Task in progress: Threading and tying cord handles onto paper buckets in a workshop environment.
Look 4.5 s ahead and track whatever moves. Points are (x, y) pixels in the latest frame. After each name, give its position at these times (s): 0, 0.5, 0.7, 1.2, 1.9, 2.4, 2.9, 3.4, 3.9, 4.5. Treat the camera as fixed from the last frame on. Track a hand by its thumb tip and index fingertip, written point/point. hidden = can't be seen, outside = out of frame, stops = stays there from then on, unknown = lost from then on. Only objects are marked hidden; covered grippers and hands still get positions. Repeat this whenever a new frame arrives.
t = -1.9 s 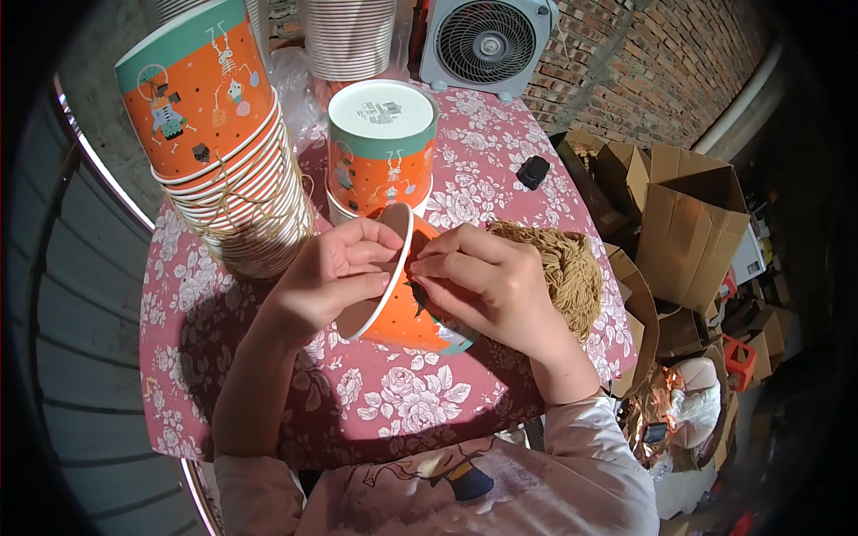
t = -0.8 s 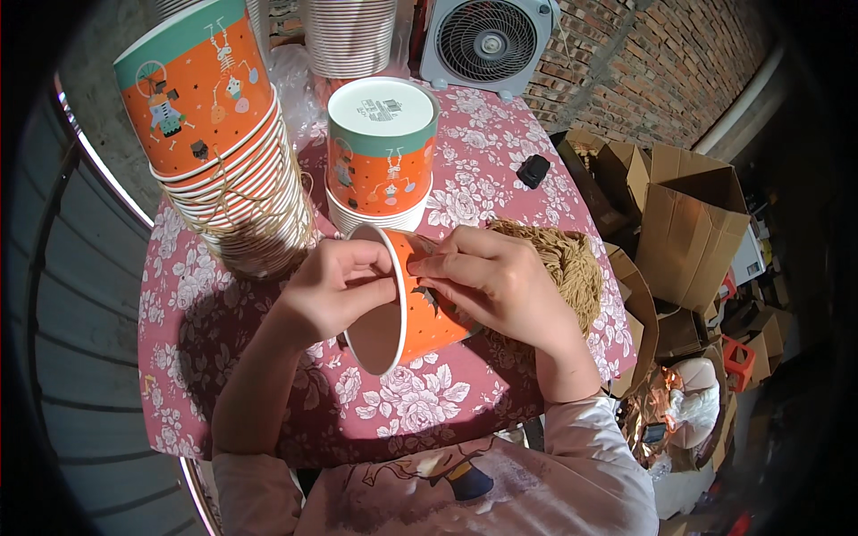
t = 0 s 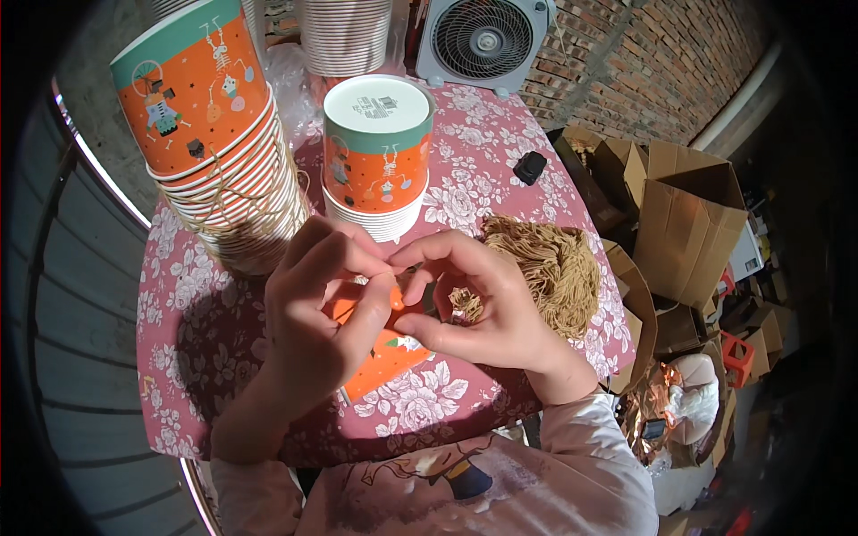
orange Halloween paper bucket: (382, 335) (390, 344) (405, 336) (413, 324) (395, 278) (402, 268) (417, 365) (385, 351) (360, 351) (373, 354)
tan twine cord: (398, 272) (407, 291) (401, 294) (429, 291) (368, 315) (384, 286) (392, 299) (339, 270) (328, 288) (337, 341)
left hand: (386, 285)/(380, 279) (392, 296)/(397, 281) (388, 314)/(397, 261) (367, 303)/(362, 287) (378, 351)/(364, 325) (384, 324)/(373, 311) (366, 261)/(367, 267) (343, 314)/(351, 241) (326, 285)/(323, 250) (370, 262)/(368, 256)
right hand: (407, 322)/(399, 265) (378, 321)/(368, 308) (421, 288)/(409, 276) (408, 332)/(397, 317) (387, 305)/(389, 294) (407, 275)/(402, 265) (414, 336)/(409, 325) (408, 304)/(395, 290) (382, 303)/(379, 294) (397, 255)/(391, 243)

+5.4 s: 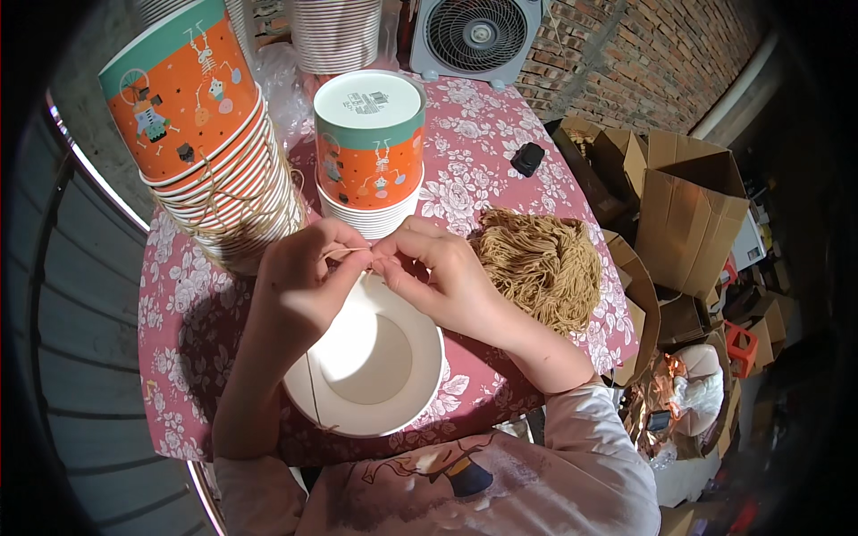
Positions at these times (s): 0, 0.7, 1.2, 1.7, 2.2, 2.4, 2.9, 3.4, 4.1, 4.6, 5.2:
orange Halloween paper bucket: (365, 352) (362, 354) (365, 354) (367, 358) (366, 360) (367, 362) (373, 356) (373, 357) (370, 360) (372, 363) (368, 370)
tan twine cord: (311, 355) (312, 343) (310, 336) (318, 337) (319, 338) (312, 339) (325, 346) (322, 347) (309, 348) (319, 352) (301, 350)
left hand: (363, 260)/(360, 250) (373, 280)/(372, 258) (358, 268)/(360, 264) (358, 262)/(357, 258) (361, 256)/(364, 247) (358, 266)/(362, 260) (362, 250)/(364, 250) (364, 251)/(361, 241) (344, 262)/(346, 260) (361, 270)/(355, 266) (331, 277)/(327, 272)
right hand: (385, 272)/(383, 260) (384, 265)/(382, 243) (386, 277)/(393, 261) (372, 284)/(386, 272) (372, 269)/(377, 263) (371, 271)/(375, 264) (378, 242)/(377, 243) (375, 249)/(371, 248) (374, 252)/(365, 258) (370, 260)/(366, 264) (370, 280)/(367, 279)

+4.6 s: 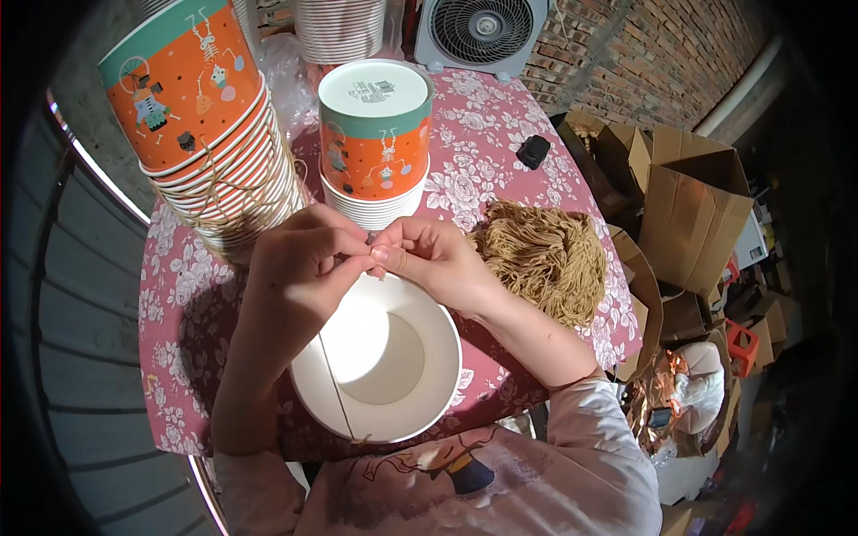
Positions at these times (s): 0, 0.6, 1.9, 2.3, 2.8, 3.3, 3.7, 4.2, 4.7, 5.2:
orange Halloween paper bucket: (377, 356) (372, 364) (372, 365) (370, 367) (369, 371) (370, 372) (370, 371) (373, 370) (368, 377) (364, 381)
tan twine cord: (323, 346) (304, 344) (298, 347) (306, 347) (299, 357) (299, 352) (304, 353) (305, 352) (325, 379) (306, 399)
left hand: (367, 262)/(361, 258) (336, 269)/(331, 263) (341, 279)/(338, 269) (347, 288)/(345, 275) (334, 309)/(329, 300) (337, 285)/(324, 282) (340, 278)/(335, 269) (342, 275)/(339, 266) (365, 280)/(360, 263) (330, 319)/(290, 315)
right hand: (375, 252)/(371, 256) (375, 271)/(372, 271) (382, 284)/(376, 281) (363, 299)/(373, 283) (367, 305)/(373, 295) (382, 293)/(379, 283) (382, 291)/(380, 283) (381, 296)/(378, 283) (374, 302)/(372, 281) (381, 310)/(370, 298)

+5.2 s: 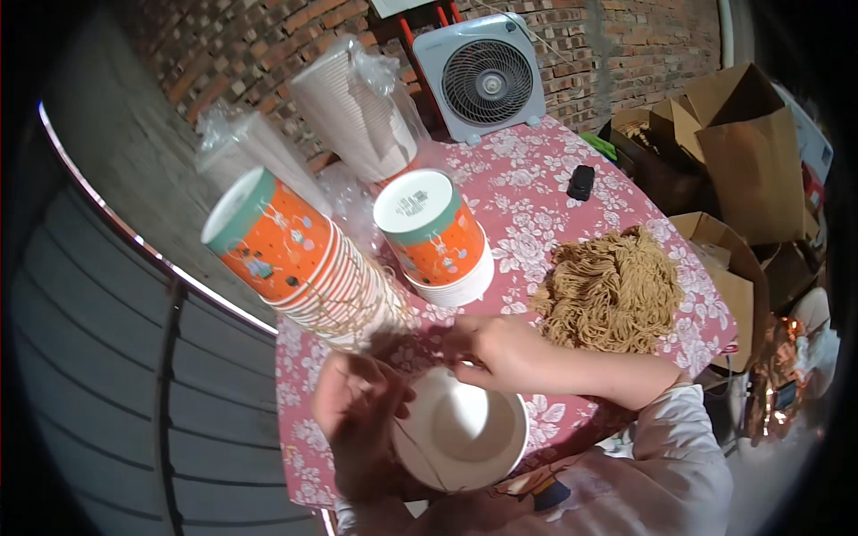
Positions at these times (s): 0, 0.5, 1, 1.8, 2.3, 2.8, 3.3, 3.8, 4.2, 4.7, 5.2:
orange Halloween paper bucket: (459, 426) (400, 348) (220, 328) (246, 212) (262, 233) stops
orange Halloween paper bucket: (429, 228) (429, 228) (429, 228) (429, 228) (429, 228) (429, 213) (459, 319) (454, 348) (430, 349) stops
tan twine cord: (409, 442) hidden hidden hidden hidden hidden hidden hidden (526, 320) (508, 330) (468, 364)
left hand: (400, 377)/(373, 377) (283, 484)/(212, 417) (251, 429)/(131, 366) (342, 252)/(320, 207) (431, 237)/(416, 221) (408, 208)/(394, 195) (357, 367)/(360, 338) (402, 388)/(412, 367) (373, 400)/(364, 383) (465, 382)/(446, 349) (459, 375)/(447, 355)
right hand: (461, 368)/(452, 361) (488, 315)/(484, 284) (500, 362)/(482, 339) (499, 268)/(506, 250) (483, 310)/(474, 267) (483, 300)/(469, 263) (528, 274)/(528, 270) (531, 327)/(528, 321) (533, 320)/(529, 317) (519, 335)/(513, 328) (480, 370)/(490, 363)

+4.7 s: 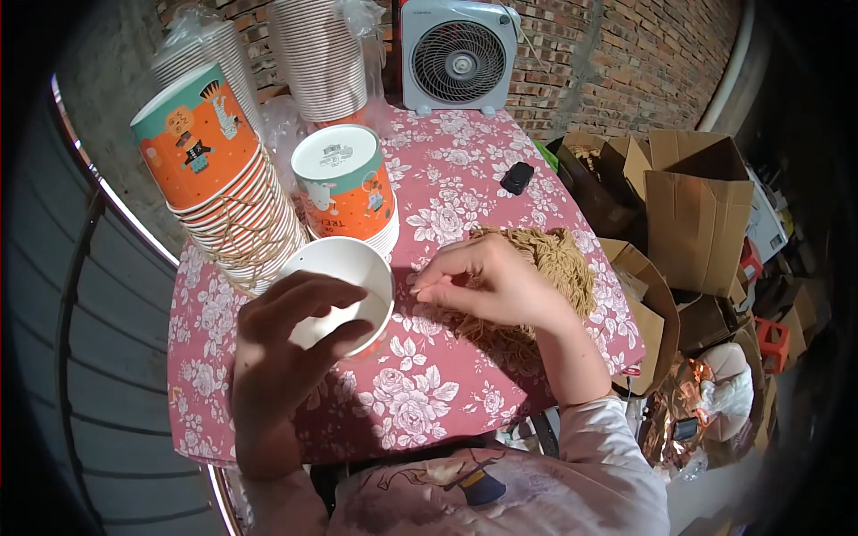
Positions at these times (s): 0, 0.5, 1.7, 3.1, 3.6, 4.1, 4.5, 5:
orange Halloween paper bucket: (332, 299) (332, 299) (332, 299) (361, 299) (322, 294) (319, 293) (327, 283) (323, 291)
tan twine cord: (418, 291) (372, 313) (561, 337) (386, 267) (374, 273) (372, 272) (369, 261) (372, 252)
left hand: (365, 334)/(352, 293) (361, 324)/(352, 299) (349, 342)/(365, 314) (369, 288)/(374, 273) (364, 279)/(361, 270) (361, 274)/(349, 255) (349, 260)/(338, 249) (364, 257)/(356, 234)
right hand: (429, 298)/(424, 290) (384, 322)/(396, 317) (554, 437)/(579, 423) (394, 281)/(399, 267) (381, 282)/(382, 275) (381, 281)/(380, 274) (391, 264)/(392, 257) (382, 263)/(386, 263)

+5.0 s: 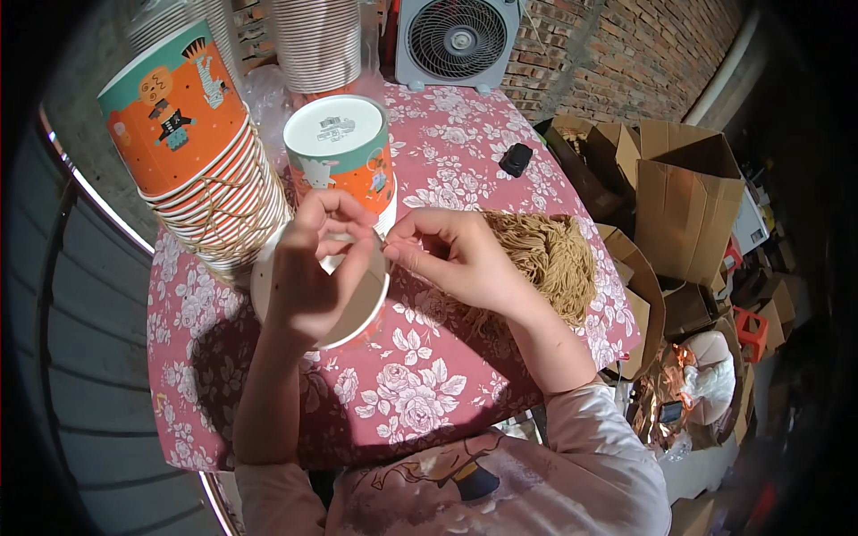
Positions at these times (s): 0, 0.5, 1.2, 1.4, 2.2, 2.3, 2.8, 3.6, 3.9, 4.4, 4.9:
orange Halloween paper bucket: (322, 284) (366, 342) (424, 357) (422, 360) (416, 358) (411, 366) (410, 370) (433, 340) (421, 342) (422, 344) (417, 352)
tan twine cord: (381, 241) (408, 250) (420, 252) (417, 255) (397, 250) (391, 250) (401, 265) (393, 256) (386, 263) (377, 270) (365, 272)
left hand: (372, 246)/(363, 220) (394, 315)/(393, 263) (415, 273)/(411, 261) (416, 277)/(419, 269) (393, 256)/(399, 272) (388, 270)/(393, 282) (396, 273)/(402, 270) (380, 259)/(388, 248) (371, 266)/(375, 255) (359, 265)/(358, 267) (355, 254)/(359, 263)
right hand: (393, 254)/(396, 253) (422, 232)/(423, 236) (421, 235)/(421, 235) (419, 236)/(421, 235) (439, 253)/(406, 228) (427, 256)/(388, 233) (419, 251)/(418, 242) (404, 257)/(408, 246) (401, 263)/(408, 253) (393, 265)/(397, 256) (384, 276)/(388, 265)

